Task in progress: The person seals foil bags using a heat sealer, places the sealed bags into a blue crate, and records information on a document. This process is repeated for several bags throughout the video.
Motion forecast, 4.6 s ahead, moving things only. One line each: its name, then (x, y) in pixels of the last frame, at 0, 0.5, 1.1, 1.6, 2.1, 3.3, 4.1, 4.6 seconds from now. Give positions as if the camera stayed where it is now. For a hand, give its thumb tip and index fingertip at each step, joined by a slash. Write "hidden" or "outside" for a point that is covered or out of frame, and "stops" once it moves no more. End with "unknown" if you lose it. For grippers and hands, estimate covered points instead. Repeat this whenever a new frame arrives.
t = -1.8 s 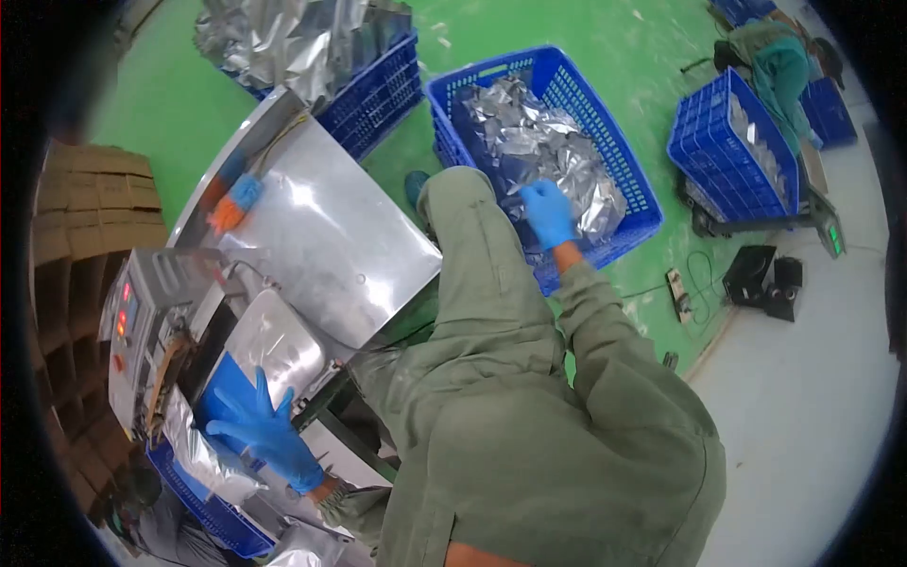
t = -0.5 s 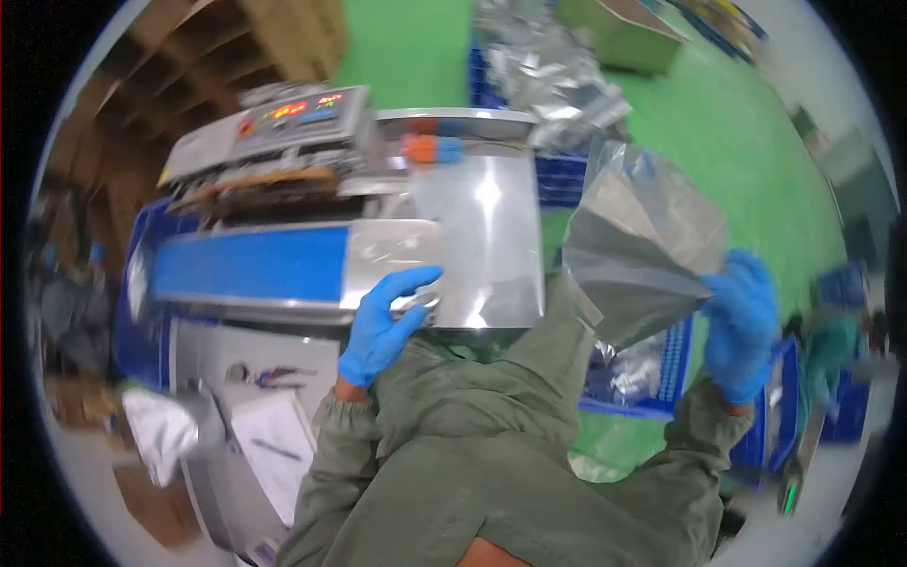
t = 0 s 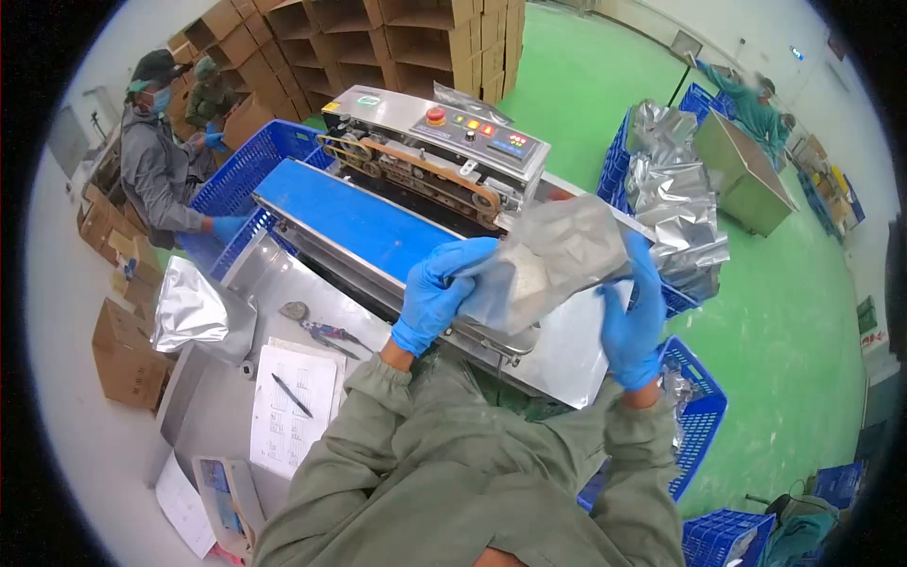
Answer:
silver foil bag: (546, 265) (520, 255) (531, 304) (477, 279) (433, 218) (243, 153) (243, 153) hidden
silver foil bag: hidden hidden hidden hidden hidden (632, 452) (604, 288) (557, 277)
left hand: (478, 279)/(484, 244) (443, 210)/(452, 223) (492, 238)/(483, 253) (447, 214)/(441, 230) (462, 236)/(467, 231) (562, 331)/(557, 332) (513, 251)/(525, 228) (501, 243)/(505, 238)
right hand: (606, 285)/(610, 265) (593, 292)/(593, 296) (600, 299)/(593, 305) (544, 270)/(539, 277) (489, 253)/(482, 258) (645, 457)/(642, 458) (702, 301)/(695, 282) (601, 300)/(614, 287)

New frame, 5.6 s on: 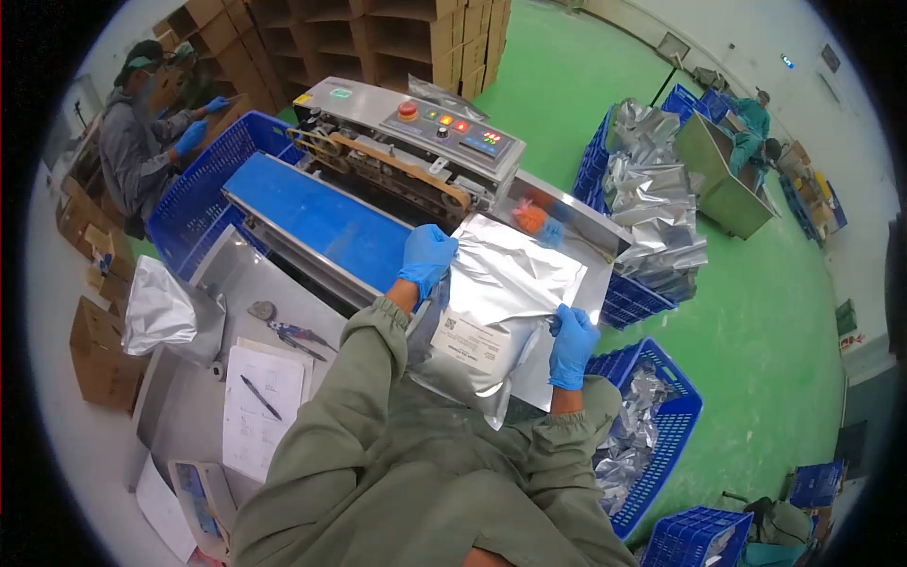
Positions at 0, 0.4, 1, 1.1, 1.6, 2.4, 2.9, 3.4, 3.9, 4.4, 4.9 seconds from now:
silver foil bag: (496, 312) (456, 287) (387, 226) (400, 225) (225, 163) (225, 163) (225, 163) (225, 163) hidden hidden hidden
silver foil bag: hidden hidden hidden hidden (629, 428) (643, 446) (642, 356) (543, 291) (502, 262) (504, 308) (440, 286)
left hand: (456, 240)/(446, 249) (426, 217)/(418, 225) (411, 240)/(409, 223) (425, 258)/(426, 242) (557, 308)/(514, 241) (559, 338)/(540, 277) (539, 325)/(553, 293) (469, 261)/(482, 256) (423, 198)/(432, 207) (461, 235)/(449, 249) (416, 211)/(405, 226)
right hand: (565, 304)/(557, 316) (523, 276)/(517, 287) (437, 251)/(434, 255) (469, 275)/(467, 276) (621, 418)/(623, 430) (646, 451)/(645, 454) (723, 374)/(730, 368) (597, 319)/(606, 307) (568, 298)/(565, 304) (566, 306)/(564, 311) (513, 273)/(509, 285)

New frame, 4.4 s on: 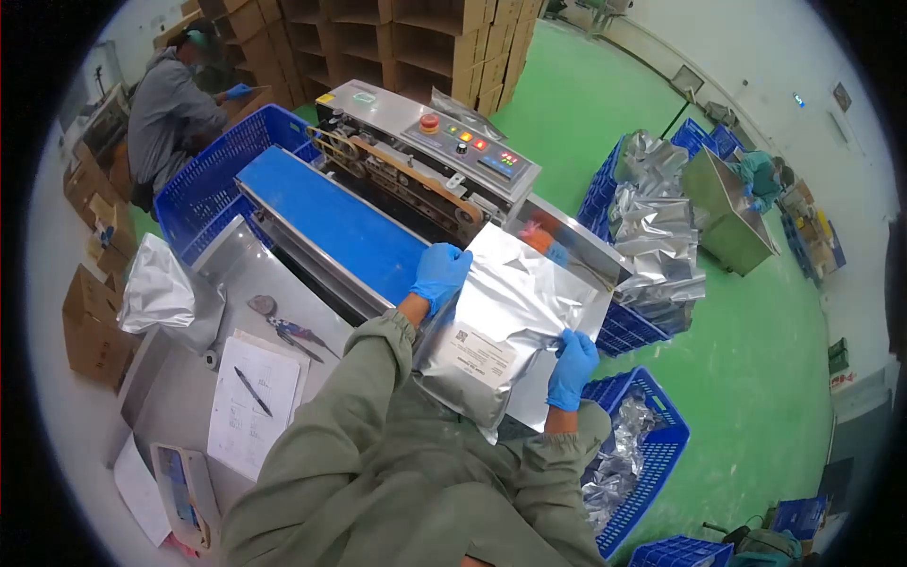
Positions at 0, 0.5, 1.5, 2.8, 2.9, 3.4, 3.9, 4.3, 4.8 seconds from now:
silver foil bag: (507, 326) (446, 299) (230, 176) (230, 176) (230, 176) hidden hidden hidden hidden
silver foil bag: hidden hidden (637, 421) (638, 333) (590, 307) (533, 305) (535, 296) (520, 307) (465, 312)
left hand: (471, 252)/(458, 264) (428, 224)/(416, 237) (529, 325)/(526, 329) (515, 311)/(523, 285) (492, 280)/(498, 244) (477, 233)/(478, 222) (470, 224)/(472, 234) (485, 234)/(475, 254) (447, 232)/(437, 248)
right hand: (568, 329)/(565, 334) (518, 293)/(514, 304) (624, 414)/(630, 428) (731, 354)/(734, 350) (681, 334)/(683, 327) (580, 362)/(607, 349) (583, 341)/(581, 349) (582, 327)/(578, 329) (537, 308)/(530, 316)

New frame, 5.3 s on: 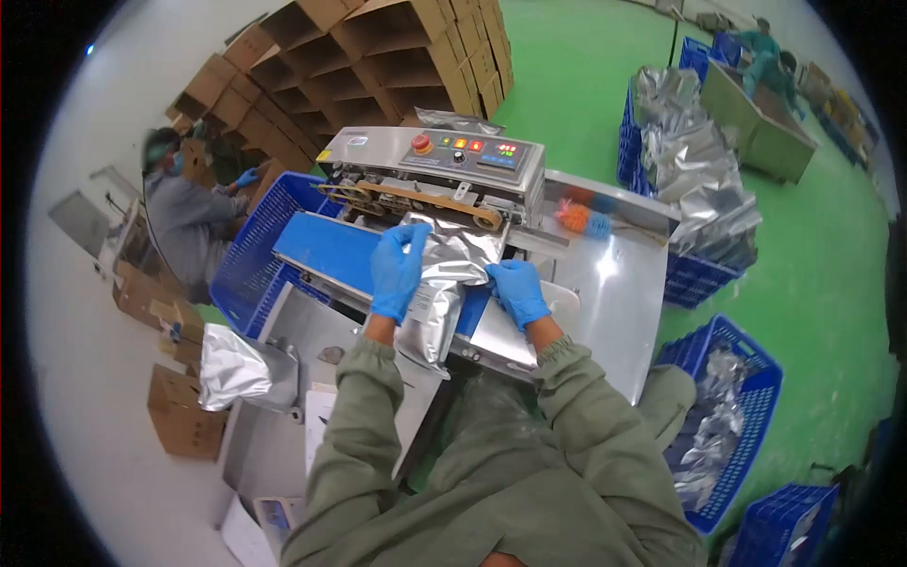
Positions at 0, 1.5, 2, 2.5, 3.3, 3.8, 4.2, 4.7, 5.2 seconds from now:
silver foil bag: (442, 283) (267, 225) (267, 225) (267, 225) (267, 225) hidden hidden hidden hidden
silver foil bag: hidden (752, 379) (636, 293) (545, 296) (556, 307) (509, 310) (448, 288) (427, 253) (427, 253)
silver foil bag: hidden hidden hidden hidden hidden hidden hidden (753, 351) (726, 348)
left hand: (426, 232)/(421, 233) (583, 335)/(591, 335) (525, 319)/(528, 291) (470, 255)/(474, 244) (502, 247)/(499, 260) (469, 245)/(463, 258) (399, 230)/(393, 228) (523, 304)/(527, 304) (619, 305)/(613, 309)
right hand: (492, 269)/(493, 282) (755, 394)/(755, 391) (752, 309)/(746, 292) (591, 338)/(616, 308) (630, 298)/(623, 306) (580, 285)/(575, 293) (510, 267)/(507, 279) (663, 302)/(655, 304) (722, 338)/(723, 341)

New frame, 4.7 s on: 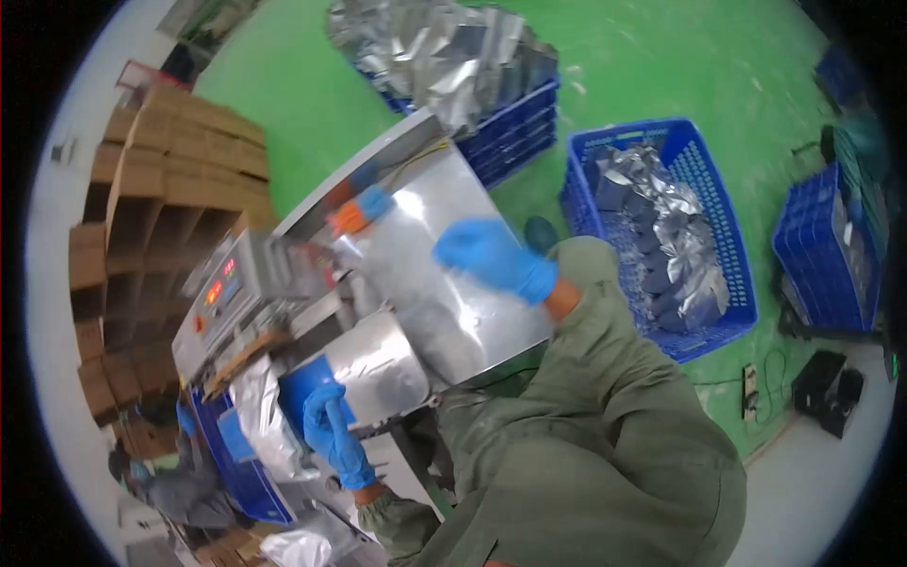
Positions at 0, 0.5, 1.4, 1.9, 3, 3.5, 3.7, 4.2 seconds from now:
silver foil bag: (616, 177) (608, 159) (425, 541) (308, 424) (402, 332) (369, 345) (344, 364) (227, 450)
left hand: (333, 399)/(337, 395) (408, 306)/(411, 309) (407, 401)/(407, 390) (280, 440)/(272, 417) (304, 355)/(317, 360) (275, 372)/(288, 379) (253, 404)/(259, 405) (353, 413)/(369, 417)
right hand: (451, 249)/(450, 253) (598, 150)/(602, 150) (646, 203)/(625, 207) (329, 398)/(292, 414) (398, 320)/(403, 331) (334, 350)/(344, 357) (313, 361)/(326, 371) (574, 255)/(571, 251)

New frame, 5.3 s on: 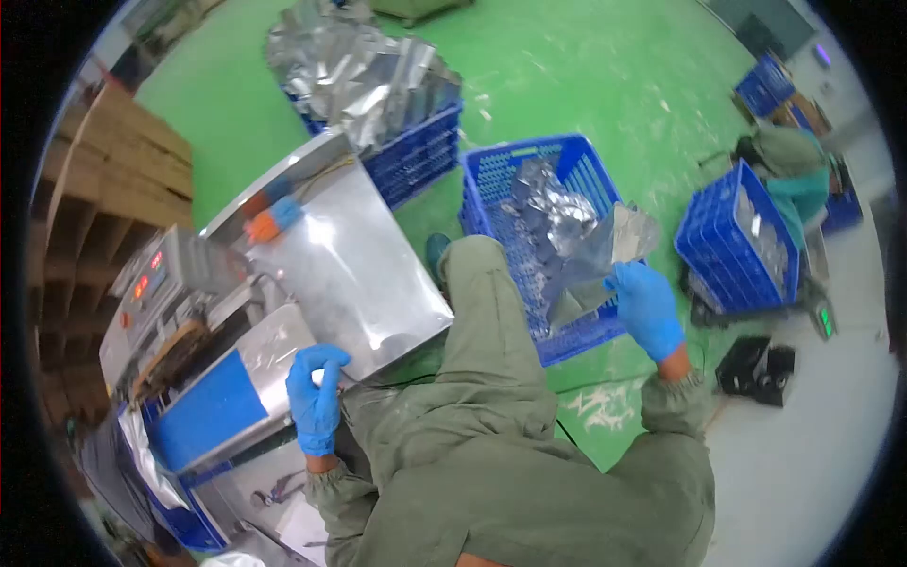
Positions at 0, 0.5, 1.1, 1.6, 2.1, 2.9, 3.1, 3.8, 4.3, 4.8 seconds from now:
silver foil bag: (598, 262) (178, 385) (187, 404) (246, 350) (263, 371) (168, 424) (193, 411) (193, 411) (193, 411) hidden
silver foil bag: hidden hidden hidden hidden hidden hidden hidden (584, 290) (558, 267) (197, 393)
left hand: (333, 362)/(339, 359) (209, 419)/(193, 399) (165, 421)/(164, 419) (194, 343)/(203, 348) (212, 349)/(220, 355) (210, 419)/(207, 408) (258, 403)/(264, 396) (326, 343)/(325, 339) (321, 377)/(326, 363) (185, 431)/(170, 404)
right hand: (613, 283)/(616, 282) (202, 308)/(172, 318) (234, 371)/(231, 374) (286, 297)/(295, 307) (280, 309)/(287, 317) (244, 363)/(253, 368) (417, 258)/(417, 268) (579, 289)/(585, 290) (605, 282)/(603, 280) (210, 311)/(187, 314)

